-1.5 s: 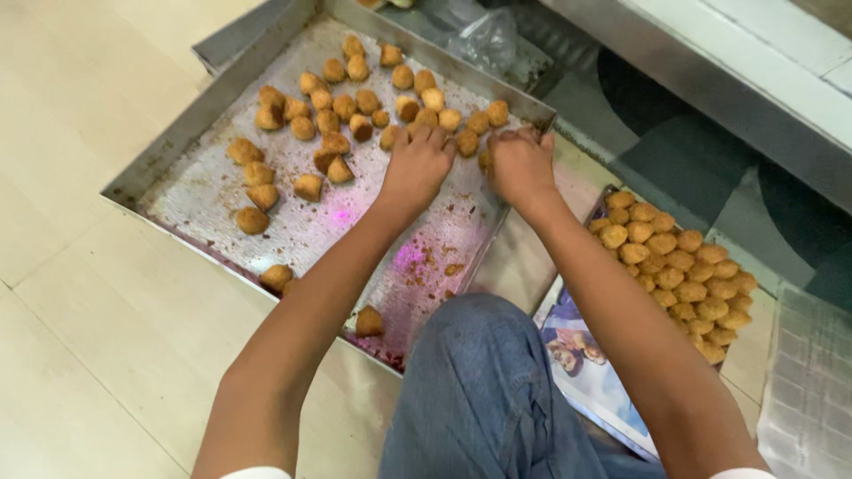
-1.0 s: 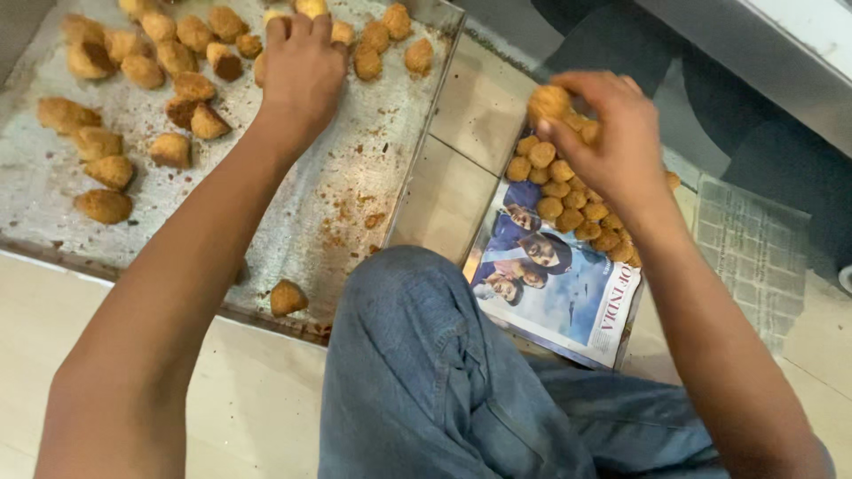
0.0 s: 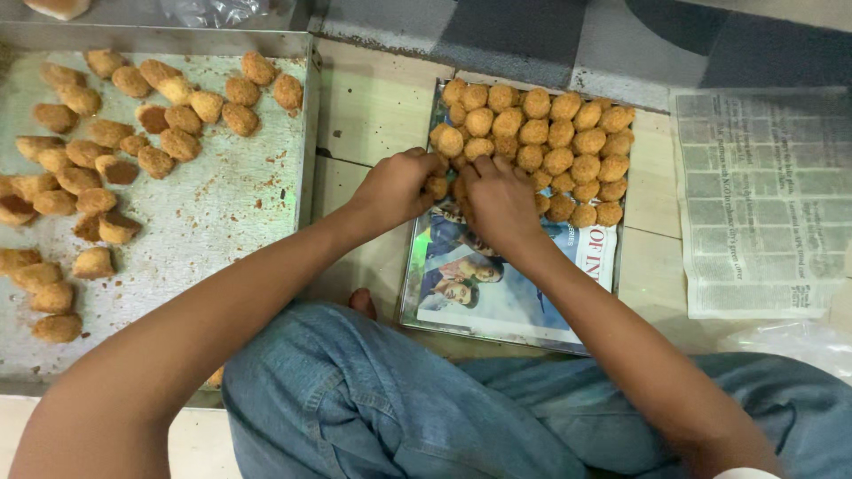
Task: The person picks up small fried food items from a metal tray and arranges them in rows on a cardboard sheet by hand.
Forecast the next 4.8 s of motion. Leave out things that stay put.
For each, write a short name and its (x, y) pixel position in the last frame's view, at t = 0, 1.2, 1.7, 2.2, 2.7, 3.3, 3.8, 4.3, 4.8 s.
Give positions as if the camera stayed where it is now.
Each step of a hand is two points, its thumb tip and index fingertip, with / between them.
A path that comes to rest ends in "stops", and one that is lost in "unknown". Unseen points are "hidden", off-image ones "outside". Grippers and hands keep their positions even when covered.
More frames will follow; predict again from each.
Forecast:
round golden fried snack: (462, 190) (492, 100) (471, 116) stops
round golden fried snack: (435, 186) (434, 161) (432, 158) (431, 157) (430, 157) (431, 156) (431, 153) (417, 151) (417, 151)
left hand: (431, 195)/(436, 173) (424, 189)/(426, 158) (420, 188)/(420, 156) (417, 187)/(419, 154) (416, 187)/(417, 157) (414, 186)/(416, 154) (415, 187)/(414, 152) (224, 99)/(216, 89) (225, 124)/(209, 104)
right hand: (466, 195)/(465, 176) (485, 119)/(493, 108) (469, 129)/(479, 102) (465, 126)/(489, 101) (460, 133)/(480, 99) (467, 125)/(479, 96) (492, 105)/(520, 81) (527, 218)/(543, 189) (534, 202)/(545, 171)

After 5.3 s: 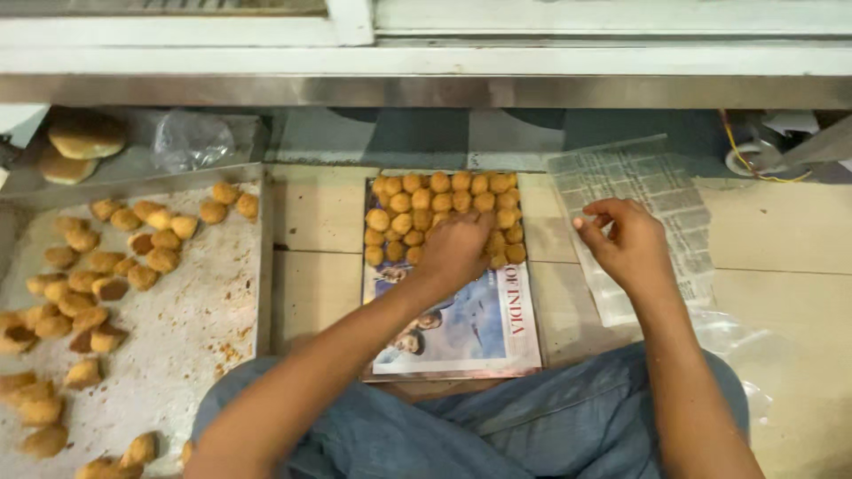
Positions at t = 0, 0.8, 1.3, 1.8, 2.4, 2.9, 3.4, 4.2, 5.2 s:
round golden fried snack: (248, 205) (248, 205) (248, 205) (248, 205) (248, 205) (226, 203) (250, 219) (487, 236) (489, 236)
round golden fried snack: (213, 212) (213, 212) (213, 212) (213, 212) (213, 212) hidden hidden (465, 236) (470, 235)
left hand: (479, 254)/(481, 228) (489, 233)/(492, 223) (489, 230)/(493, 218) (484, 234)/(489, 205) (433, 246)/(419, 220) (215, 214)/(217, 211) (193, 211)/(193, 208) (466, 243)/(459, 229) (467, 238)/(464, 230)
right hand: (574, 221)/(588, 207) (572, 206)/(583, 196) (573, 204)/(583, 196) (570, 208)/(582, 198) (443, 225)/(445, 199) (220, 184)/(218, 180) (263, 235)/(256, 205) (497, 241)/(494, 224) (490, 244)/(487, 226)

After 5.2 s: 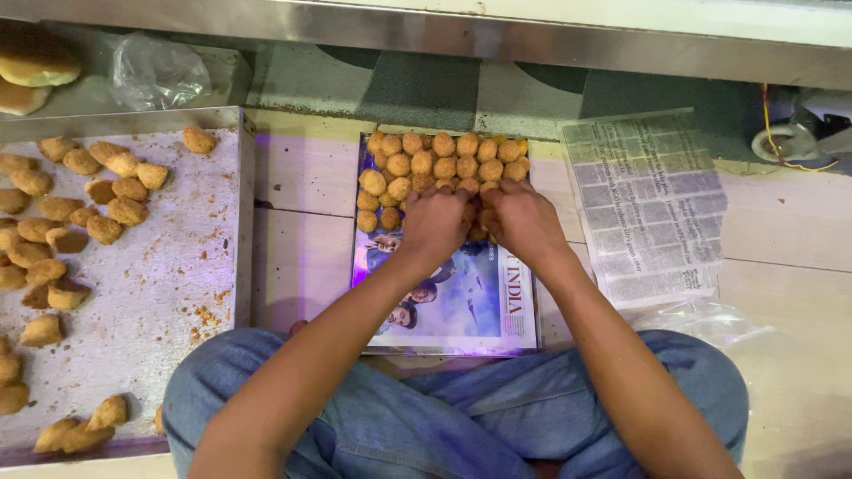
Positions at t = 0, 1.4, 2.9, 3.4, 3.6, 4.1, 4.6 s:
round golden fried snack: (198, 140) (198, 140) (446, 208) (434, 208) (434, 208) (433, 208) hidden
pale golden fried snack: (152, 174) (152, 174) (409, 210) (413, 208) (416, 209) (414, 210) hidden
left hand: (465, 213)/(462, 204) (102, 202)/(89, 193) (406, 228)/(404, 193) (408, 222)/(405, 195) (405, 221)/(407, 201) (409, 216)/(406, 200) (283, 171)/(264, 146)
right hand: (490, 221)/(488, 201) (181, 181)/(168, 159) (441, 225)/(446, 194) (435, 227)/(436, 200) (436, 223)/(433, 201) (433, 223)/(437, 197) (411, 232)/(416, 210)

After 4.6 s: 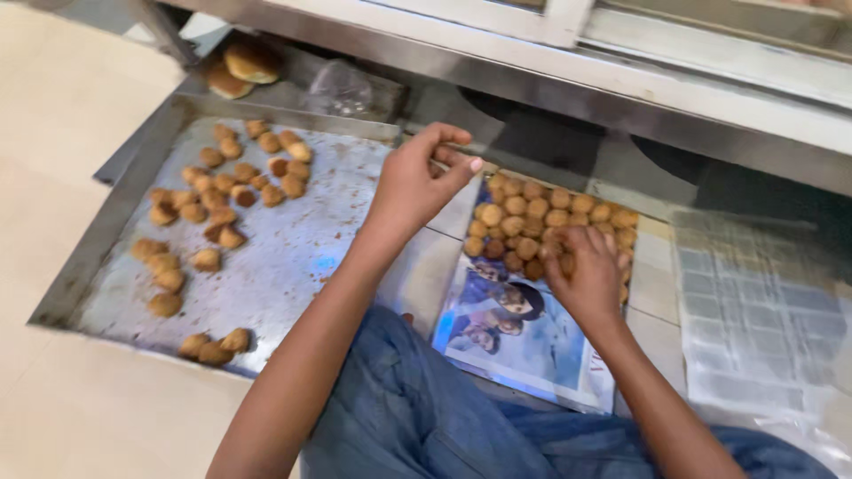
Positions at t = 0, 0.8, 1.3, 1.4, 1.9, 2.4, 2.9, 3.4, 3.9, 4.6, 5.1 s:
round golden fried snack: (293, 186) (268, 192) (322, 214) (391, 221) (528, 229) (517, 217) (524, 216) (522, 219) (521, 221) hidden hidden
oval golden fried snack: (224, 216) (215, 218) (272, 239) (277, 233) (388, 221) (495, 209) (499, 205) (498, 208) (499, 209) hidden hidden
left hand: (468, 171)/(455, 148) (207, 246)/(206, 240) (253, 249)/(241, 232) (260, 242)/(251, 224) (472, 222)/(480, 205) (485, 226)/(493, 209) (493, 230)/(499, 220) (488, 234)/(500, 219) (490, 236)/(501, 217) (292, 270)/(271, 236) (244, 357)/(237, 332)
right hand: (545, 253)/(556, 235) (285, 204)/(264, 186) (327, 229)/(322, 200) (389, 237)/(390, 206) (530, 244)/(539, 213) (515, 246)/(519, 223) (522, 248)/(522, 224) (519, 252)/(522, 221) (515, 248)/(524, 219) (458, 246)/(465, 224) (257, 210)/(236, 188)

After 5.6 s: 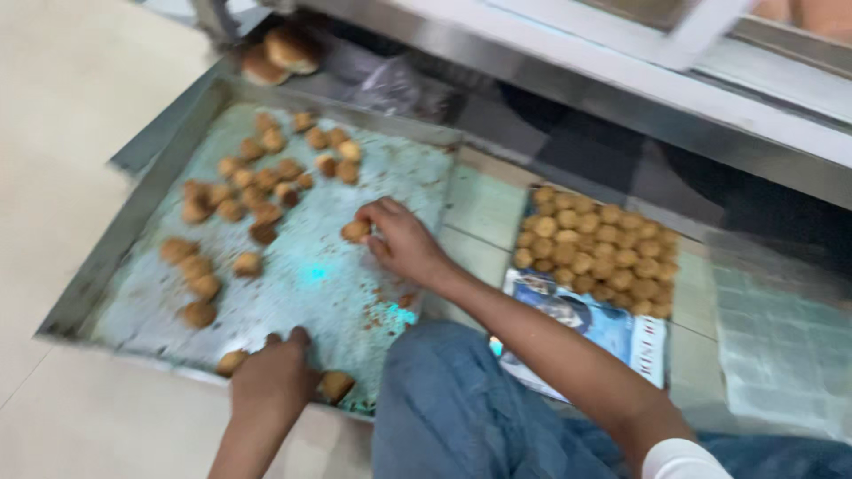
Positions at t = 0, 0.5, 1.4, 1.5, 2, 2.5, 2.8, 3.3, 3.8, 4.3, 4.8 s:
round golden fried snack: (355, 230) (674, 222) (676, 220) (676, 219) (685, 221) (695, 222) (692, 221) hidden hidden hidden hidden
oval golden fried snack: hidden (545, 244) (663, 216) (663, 214) (668, 216) (674, 215) (673, 213) (677, 213) (704, 211) (671, 218) (672, 220)
left hand: (308, 375)/(301, 342) (550, 259)/(549, 216) (665, 228)/(670, 198) (665, 225)/(670, 196) (667, 224)/(673, 196) (668, 226)/(677, 202) (660, 226)/(675, 201) (682, 221)/(677, 186) (679, 188)/(631, 171) (636, 143)/(587, 130) (633, 141)/(585, 129)
right hand: (371, 239)/(364, 219) (693, 230)/(697, 212) (694, 235)/(702, 207) (691, 235)/(702, 207) (696, 236)/(700, 210) (708, 223)/(727, 196) (727, 216)/(746, 192) (725, 217)/(742, 193) (696, 223)/(710, 197) (667, 229)/(678, 212) (673, 230)/(680, 212)

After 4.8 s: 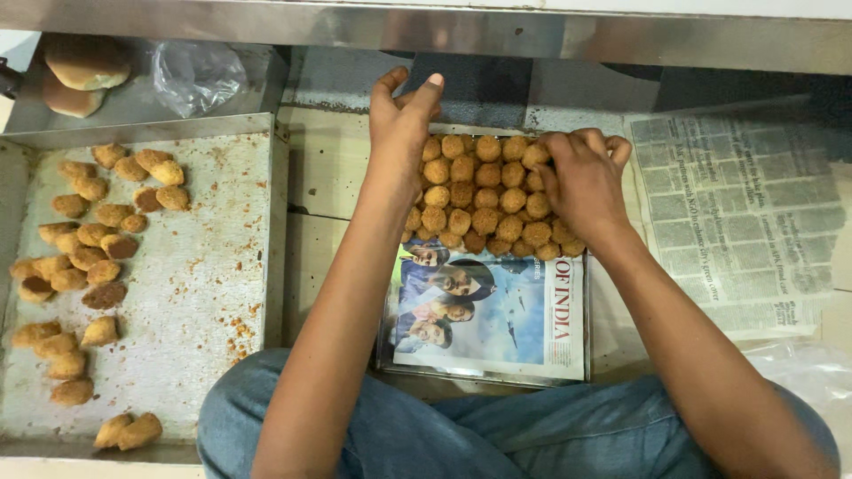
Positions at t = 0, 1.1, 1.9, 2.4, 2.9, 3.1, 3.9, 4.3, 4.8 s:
round golden fried snack: (172, 197) hidden (173, 187) (447, 187) (514, 162) (531, 164) (516, 153) (512, 149) hidden
left hand: (437, 79)/(402, 71) (191, 160)/(175, 153) (183, 186)/(159, 186) (449, 189)/(447, 181) (423, 115)/(434, 130) (414, 108)/(406, 114) (426, 90)/(409, 94) (423, 87)/(402, 90) (390, 75)/(365, 66)
right hand: (541, 169)/(544, 146) (575, 160)/(585, 143) (576, 150)/(583, 120) (462, 228)/(466, 173) (519, 179)/(531, 137) (536, 184)/(531, 137) (520, 165)/(518, 136) (516, 165)/(513, 137) (469, 160)/(465, 113)

